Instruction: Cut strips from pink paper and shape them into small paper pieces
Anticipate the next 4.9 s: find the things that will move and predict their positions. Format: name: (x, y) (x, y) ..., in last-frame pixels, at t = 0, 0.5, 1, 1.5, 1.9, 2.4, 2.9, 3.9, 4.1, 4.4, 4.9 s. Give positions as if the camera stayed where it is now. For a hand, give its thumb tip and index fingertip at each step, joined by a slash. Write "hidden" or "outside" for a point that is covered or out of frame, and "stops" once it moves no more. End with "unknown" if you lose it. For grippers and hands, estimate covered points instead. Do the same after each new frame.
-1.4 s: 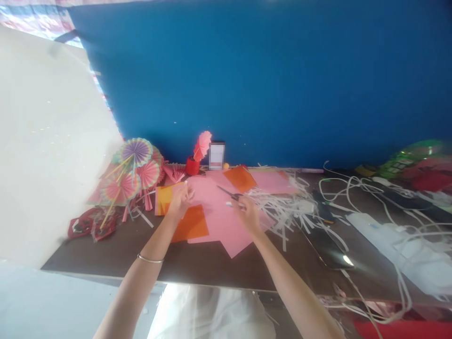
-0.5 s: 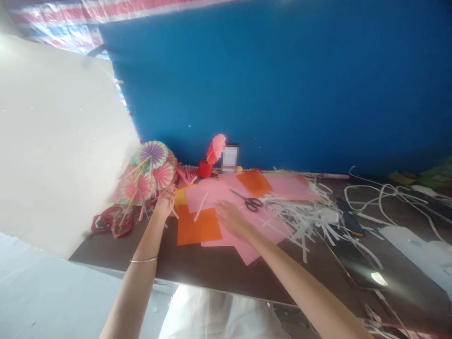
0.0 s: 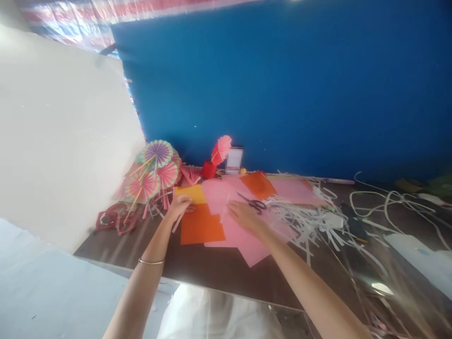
orange paper square: (201, 224) (197, 223) (197, 228) (230, 226) (231, 235) stops
long pink paper strip: (179, 219) (178, 206) (176, 201) (187, 208) (222, 209) (228, 207) (230, 206) (233, 208) (233, 209) (234, 210) (230, 209)
short pink paper strip: (226, 209) (236, 202) stops
left hand: (195, 200)/(192, 198) (177, 189)/(176, 188) (166, 187)/(167, 186) (184, 188)/(182, 190) (224, 198)/(223, 200) (222, 201)/(222, 203) (228, 206)/(228, 207) unknown
right hand: (231, 210)/(226, 208) (207, 230)/(205, 214) (210, 237)/(202, 231) (232, 238)/(230, 227) (226, 216)/(223, 215) (241, 211)/(235, 208) (242, 211)/(237, 207) (240, 214)/(232, 211) (243, 213)/(233, 210) (247, 211)/(239, 209) (248, 212)/(236, 208)

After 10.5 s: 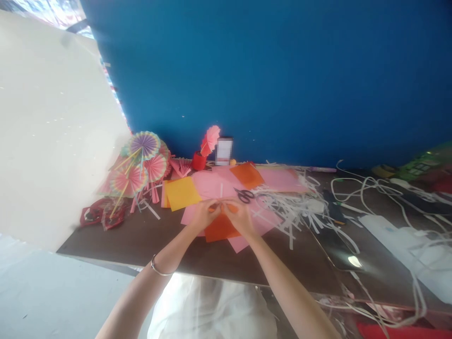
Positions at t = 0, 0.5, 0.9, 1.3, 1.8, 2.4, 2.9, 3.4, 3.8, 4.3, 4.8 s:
long pink paper strip: (218, 202) (219, 201) (221, 196) (219, 193) (218, 199) (242, 207) (237, 203) (239, 211) (233, 215) stops
white tape backing strip: hidden (229, 198) (236, 194) (254, 192) hidden hidden hidden hidden hidden hidden hidden
left hand: (219, 207)/(223, 207) (218, 205)/(220, 207) (208, 197)/(206, 201) (200, 193)/(199, 197) (208, 197)/(210, 199) (209, 203)/(204, 199) (211, 199)/(208, 198) (211, 196)/(212, 196) (217, 201)/(220, 199) stops
right hand: (225, 204)/(220, 205) (230, 200)/(225, 202) (241, 194)/(238, 194) (267, 196)/(262, 198) (236, 199)/(236, 192) (242, 193)/(241, 198) (233, 197)/(237, 199) (234, 195)/(238, 201) (225, 201)/(228, 206) stops

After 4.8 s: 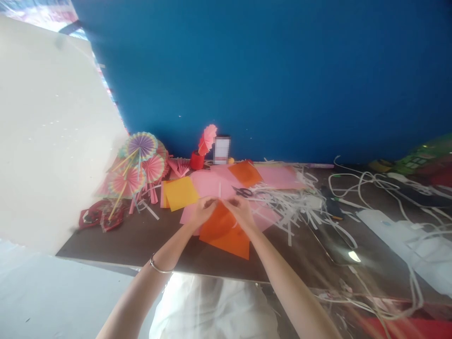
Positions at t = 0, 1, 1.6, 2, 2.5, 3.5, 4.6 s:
orange paper square: (224, 229) (222, 230) (223, 229) (222, 228) (221, 228) (219, 220) (221, 218)
long pink paper strip: (231, 215) (230, 213) (229, 209) (223, 199) (222, 201) (219, 195) (221, 195)
left hand: (217, 202)/(221, 200) (216, 202)/(220, 201) (216, 199)/(218, 201) (216, 198)/(218, 201) (219, 200)/(219, 199) (210, 191)/(217, 193) (211, 193)/(216, 196)

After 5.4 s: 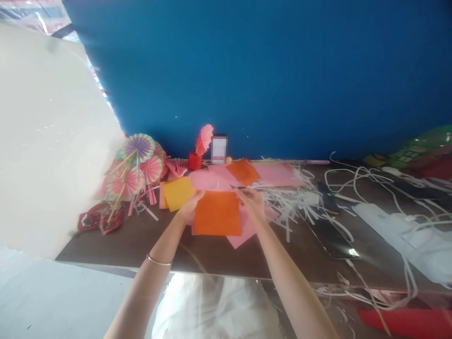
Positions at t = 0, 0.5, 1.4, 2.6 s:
orange paper square: (218, 214) (217, 215) (217, 215) (210, 205)
long pink paper strip: (218, 191) (218, 191) (218, 192) (206, 184)
left hand: (205, 191)/(210, 193) (205, 191)/(210, 193) (205, 191)/(209, 192) (191, 187)/(193, 188)
right hand: (235, 188)/(237, 193) (234, 190)/(237, 194) (236, 190)/(237, 188) (249, 191)/(246, 188)

